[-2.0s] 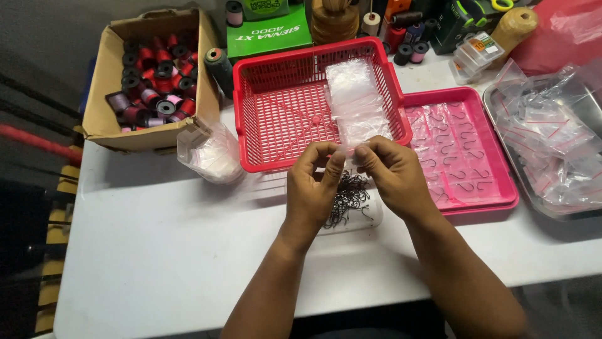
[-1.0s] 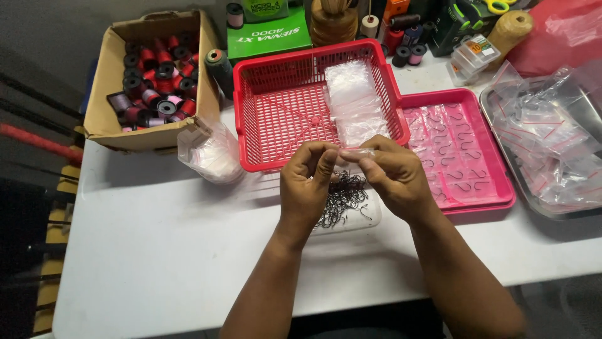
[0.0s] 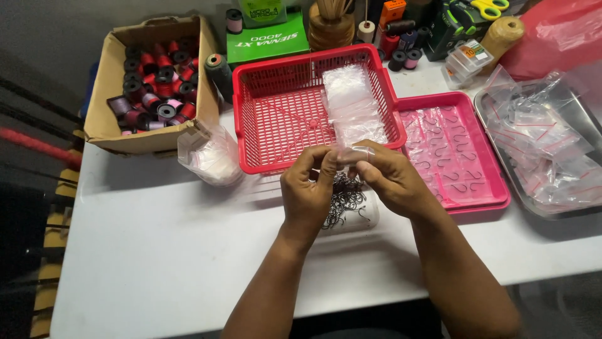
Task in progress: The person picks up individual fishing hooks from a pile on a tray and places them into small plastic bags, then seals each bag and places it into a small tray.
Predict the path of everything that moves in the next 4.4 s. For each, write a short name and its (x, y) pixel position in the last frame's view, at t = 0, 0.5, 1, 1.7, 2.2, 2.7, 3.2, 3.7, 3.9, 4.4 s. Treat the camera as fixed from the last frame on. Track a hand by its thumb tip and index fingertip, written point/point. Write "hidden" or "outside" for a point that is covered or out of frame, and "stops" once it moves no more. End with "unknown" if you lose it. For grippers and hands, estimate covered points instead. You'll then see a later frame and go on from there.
small clear zip bag: (352, 155) (354, 151) (348, 153) (350, 154) (352, 164) (293, 151) (300, 157) (301, 158) (302, 157) (306, 159)
left hand: (336, 150)/(339, 151) (340, 152)/(333, 135) (318, 143)/(323, 141) (342, 165)/(336, 133) (364, 178)/(356, 144) (309, 155)/(296, 131) (315, 162)/(303, 140) (317, 164)/(304, 141) stops
right hand: (357, 161)/(336, 161) (352, 164)/(337, 146) (353, 172)/(343, 165) (356, 162)/(347, 156) (346, 167)/(342, 180) (373, 200)/(373, 195) (364, 218)/(356, 207) (334, 195)/(334, 191) (337, 196)/(334, 192) (341, 192)/(338, 188)

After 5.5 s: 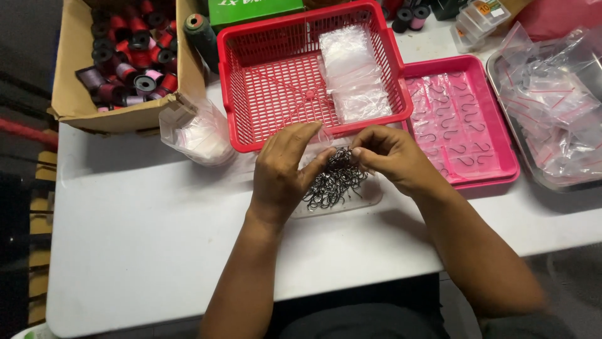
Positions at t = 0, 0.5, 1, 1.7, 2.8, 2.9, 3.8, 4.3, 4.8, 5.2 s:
small clear zip bag: (319, 143) (327, 144) (324, 145) (324, 149) (322, 138) (321, 139) (343, 133) (332, 143) stops
black fishing hook: (351, 152) (357, 138) (331, 135) hidden (324, 146) (322, 146) hidden hidden hidden hidden
left hand: (332, 151)/(320, 123) (340, 150)/(325, 126) (340, 148)/(324, 128) (329, 140)/(317, 124) (315, 136)/(309, 131) (318, 137)/(312, 134) (335, 143)/(331, 145) (334, 146)/(328, 132) (330, 144)/(329, 134) (326, 143)/(331, 134)
right hand: (353, 153)/(352, 150) (364, 137)/(363, 134) (336, 141)/(338, 136) (330, 152)/(328, 136) (334, 145)/(330, 139) (333, 150)/(330, 144) (344, 135)/(343, 136) (332, 142)/(331, 140) stops

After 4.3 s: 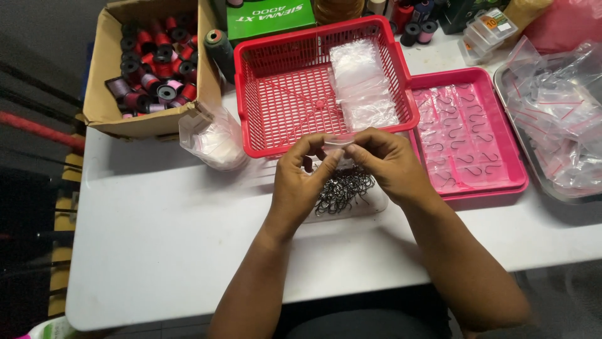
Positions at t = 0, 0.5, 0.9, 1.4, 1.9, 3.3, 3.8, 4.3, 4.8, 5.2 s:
small clear zip bag: (339, 150) (339, 153) (338, 153) (339, 156) (339, 155) (347, 146) (347, 150) (345, 158) stops
left hand: (341, 152)/(336, 139) (337, 150)/(336, 141) (334, 149)/(338, 140) (338, 156)/(344, 148) (338, 154)/(341, 143) (347, 156)/(342, 138) (345, 152)/(346, 145) (346, 153)/(346, 153) stops
right hand: (340, 149)/(338, 147) (345, 149)/(343, 144) (342, 149)/(339, 144) (341, 153)/(343, 149) (344, 152)/(345, 147) (347, 150)/(351, 146) (344, 152)/(349, 146) (345, 154)/(349, 150) stops

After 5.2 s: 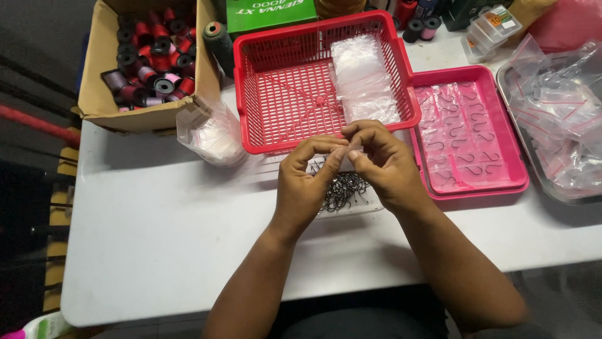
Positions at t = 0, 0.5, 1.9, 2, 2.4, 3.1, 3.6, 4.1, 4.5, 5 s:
small clear zip bag: (348, 158) (345, 157) (426, 106) (484, 103) (464, 98) (482, 137) (482, 163) (478, 166) (474, 168) (472, 169)
left hand: (346, 150)/(345, 152) (345, 150)/(343, 150) (347, 155)/(349, 148) (347, 158)/(349, 151) (349, 159)/(353, 151) (465, 281)/(467, 282) (444, 320)/(459, 322) (457, 315)/(460, 303) (453, 322)/(457, 307) (455, 317)/(459, 303)
right hand: (347, 153)/(352, 150) (346, 153)/(351, 150) (439, 93)/(445, 105) (504, 83)/(498, 90) (477, 87)/(477, 95) (503, 126)/(492, 121) (493, 156)/(494, 162) (490, 160)/(485, 163) (484, 167)/(486, 168) (482, 168)/(489, 169)

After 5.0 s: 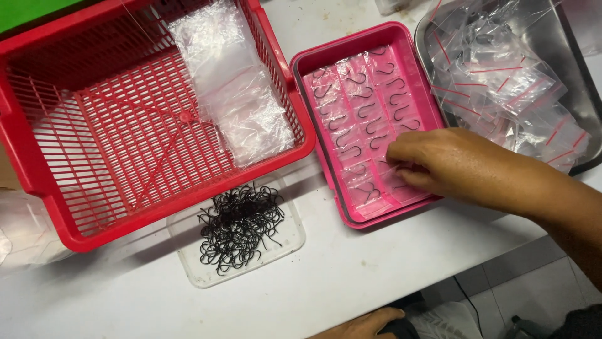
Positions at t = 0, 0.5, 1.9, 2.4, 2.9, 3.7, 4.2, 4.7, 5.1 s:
small clear zip bag: (394, 176) (405, 175) (399, 183) (395, 180) (400, 178) (400, 184) (400, 182) (399, 181) (418, 178)
black fishing hook: hidden hidden hidden hidden (403, 180) (401, 189) (404, 185) (399, 181) (435, 171)
left hand: (394, 338)/(399, 312) (392, 338)/(398, 310) outside outside/(398, 309) outside outside/(421, 324) (383, 199)/(383, 187) (376, 163)/(379, 161) (397, 165)/(386, 178)
right hand: (404, 175)/(413, 176) (416, 172)/(431, 174) (409, 183)/(405, 187) (397, 182)/(403, 176) (421, 167)/(401, 149) (419, 210)/(410, 199) (415, 206)/(412, 194) (409, 210)/(403, 191) (428, 210)/(433, 167)

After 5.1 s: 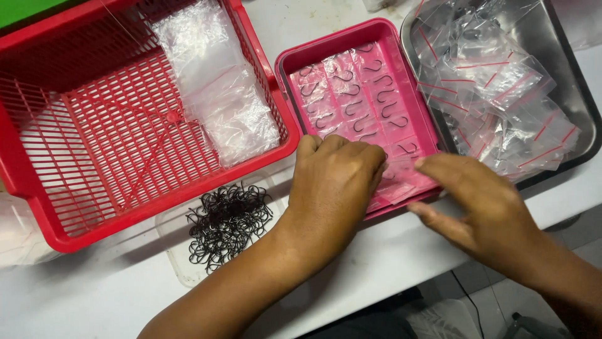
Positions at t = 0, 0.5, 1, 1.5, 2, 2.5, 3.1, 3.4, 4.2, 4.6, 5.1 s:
small clear zip bag: (403, 177) (480, 136) (481, 147) (427, 160) (417, 164) (418, 160) (406, 176) (391, 183) stops
black fishing hook: (420, 170) (472, 155) (473, 167) (425, 174) (413, 177) (411, 169) (410, 189) hidden hidden hidden hidden
left hand: (381, 164)/(371, 177) (371, 166)/(377, 168) (373, 157)/(377, 160) (375, 159)/(378, 160) (382, 166)/(378, 170) (385, 163)/(380, 169) (375, 163)/(375, 165) (375, 167)/(372, 167) stops
right hand: (414, 209)/(418, 166) (483, 133)/(486, 121) (485, 143)/(488, 128) (433, 162)/(425, 151) (425, 164)/(417, 167) (439, 153)/(422, 157) (419, 164)/(400, 165) (405, 179)/(401, 182) (390, 181)/(386, 157) (376, 234)/(385, 195) (380, 237)/(390, 191)

